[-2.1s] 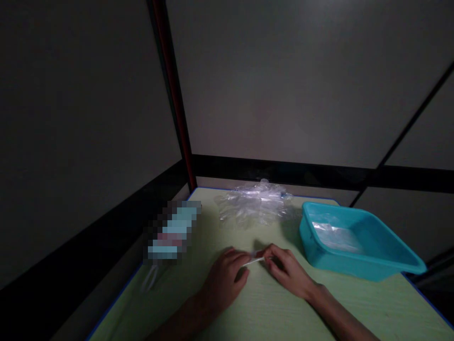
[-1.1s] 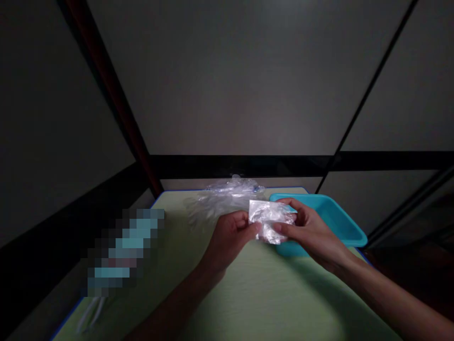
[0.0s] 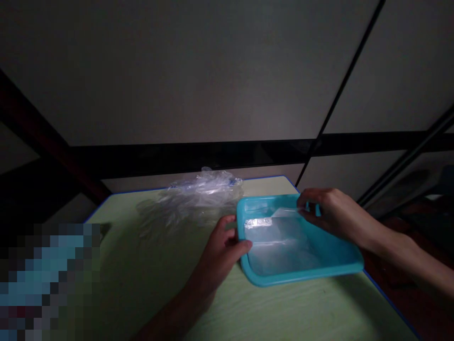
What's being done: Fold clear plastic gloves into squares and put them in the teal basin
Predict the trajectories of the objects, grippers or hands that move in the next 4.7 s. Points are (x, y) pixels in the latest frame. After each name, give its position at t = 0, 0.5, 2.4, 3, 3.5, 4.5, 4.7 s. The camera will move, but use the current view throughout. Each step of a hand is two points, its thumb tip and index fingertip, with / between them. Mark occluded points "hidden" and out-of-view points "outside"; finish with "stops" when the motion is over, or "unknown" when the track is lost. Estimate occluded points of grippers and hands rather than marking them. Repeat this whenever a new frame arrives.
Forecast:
folded clear plastic glove: (285, 214) (280, 223) (289, 236) stops
clear plastic glove: hidden hidden (184, 224) (165, 256) (186, 300) outside outside
left hand: (252, 241)/(242, 220) (255, 241)/(245, 221) (185, 255)/(186, 245) (132, 252)/(135, 248) (169, 295)/(186, 284) (168, 306)/(173, 288) (163, 324)/(168, 307)
right hand: (304, 210)/(302, 213) (287, 234)/(281, 225) (194, 233)/(189, 217) (192, 242)/(190, 227) (213, 274)/(202, 262) (189, 288)/(187, 269) (195, 275)/(198, 261)

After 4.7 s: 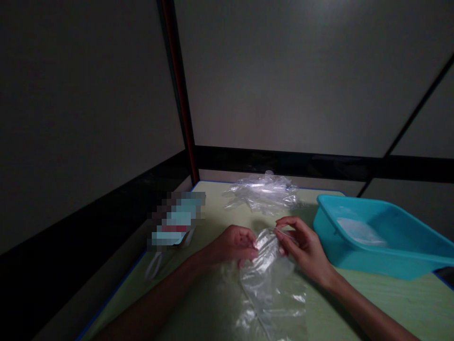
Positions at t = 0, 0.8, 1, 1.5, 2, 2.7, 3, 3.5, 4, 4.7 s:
clear plastic glove: (270, 281) (263, 264) (259, 258) (257, 263) (260, 265) (262, 273) (259, 274) (264, 274) (258, 257) (259, 262)
left hand: (260, 257)/(257, 252) (231, 234)/(236, 223) (224, 227)/(229, 212) (237, 243)/(237, 219) (227, 246)/(234, 223) (256, 245)/(262, 240) (256, 250)/(251, 223) (254, 250)/(247, 221) (249, 231)/(247, 206) (277, 292)/(269, 247)
right hand: (278, 234)/(277, 227) (293, 230)/(283, 220) (295, 228)/(283, 218) (264, 259)/(259, 231) (269, 261)/(261, 235) (260, 254)/(252, 239) (259, 257)/(255, 231) (281, 255)/(277, 228) (275, 237)/(276, 216) (268, 256)/(265, 232)

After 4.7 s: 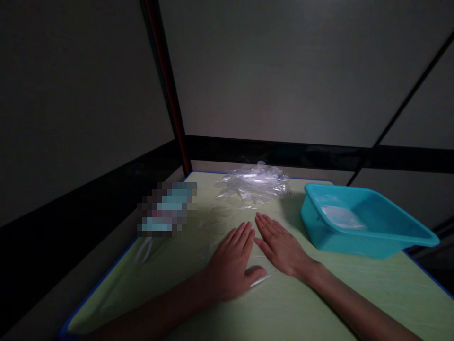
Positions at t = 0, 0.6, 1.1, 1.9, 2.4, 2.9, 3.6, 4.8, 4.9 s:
clear plastic glove: (247, 247) (246, 249) (245, 248) (244, 245) (244, 245) (249, 237) (250, 239) (260, 244) (259, 245)
left hand: (262, 273)/(257, 233) (249, 304)/(247, 243) (244, 322)/(255, 275) (247, 320)/(254, 279) (244, 301)/(250, 284) (244, 232)/(240, 239) (247, 243)/(253, 225) (246, 244)/(247, 221) (241, 239)/(240, 218)

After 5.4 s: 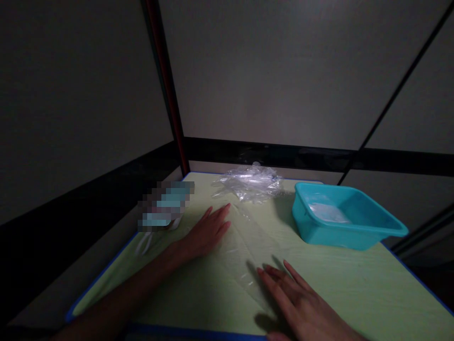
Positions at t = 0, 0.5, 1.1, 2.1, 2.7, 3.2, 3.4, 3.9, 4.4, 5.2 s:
clear plastic glove: (250, 252) (251, 255) (252, 259) (248, 261) (247, 260) (247, 260) (247, 260) (248, 262) (247, 261) (249, 254)
left hand: (228, 224)/(230, 207) (242, 225)/(244, 208) (250, 249)/(247, 224) (242, 233)/(243, 217) (236, 229)/(239, 209) (232, 226)/(241, 208) (239, 236)/(243, 216) (244, 244)/(244, 222) (252, 256)/(260, 230) (271, 309)/(294, 285)
right hand: (269, 330)/(254, 271) (251, 266)/(241, 245) (262, 224)/(257, 218) (259, 222)/(256, 201) (258, 231)/(251, 218) (252, 252)/(241, 225) (252, 257)/(243, 224) unknown

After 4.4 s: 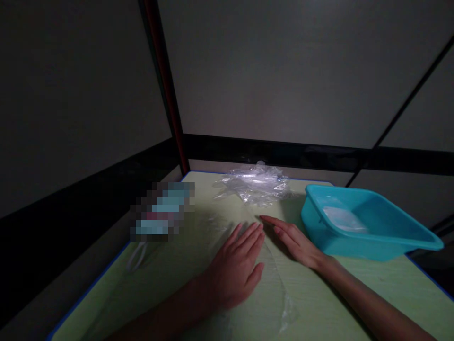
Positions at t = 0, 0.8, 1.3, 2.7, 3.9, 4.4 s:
left hand: (260, 267)/(268, 238) (286, 336)/(312, 306) (288, 340)/(316, 302) (264, 288)/(281, 279) (270, 294)/(289, 260) (246, 250)/(251, 224)
right hand: (274, 229)/(261, 217) (272, 232)/(256, 224) (267, 233)/(254, 222) (279, 227)/(266, 212) (265, 233)/(254, 213) (257, 252)/(249, 224)

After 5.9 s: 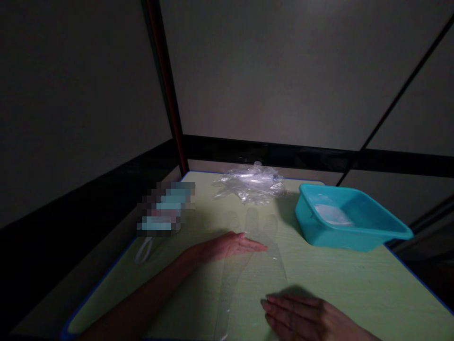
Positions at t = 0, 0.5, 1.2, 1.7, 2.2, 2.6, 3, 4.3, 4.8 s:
clear plastic glove: (252, 272) (251, 248) (252, 232) (253, 232) (253, 232) (252, 232) (251, 233) (254, 236) (251, 233)
left hand: (245, 233)/(266, 251) (240, 219)/(266, 245) (244, 218)/(258, 227) (242, 215)/(252, 220) (240, 215)/(252, 219) (231, 210)/(238, 207) (235, 215)/(224, 192) (251, 257)/(255, 223) (247, 237)/(248, 215)
right hand: (294, 340)/(265, 323) (276, 235)/(268, 251) (269, 206)/(274, 220) (271, 227)/(270, 217) (271, 229)/(271, 225) (272, 234)/(272, 226) (275, 236)/(270, 225) (257, 273)/(255, 229) (258, 237)/(256, 214)

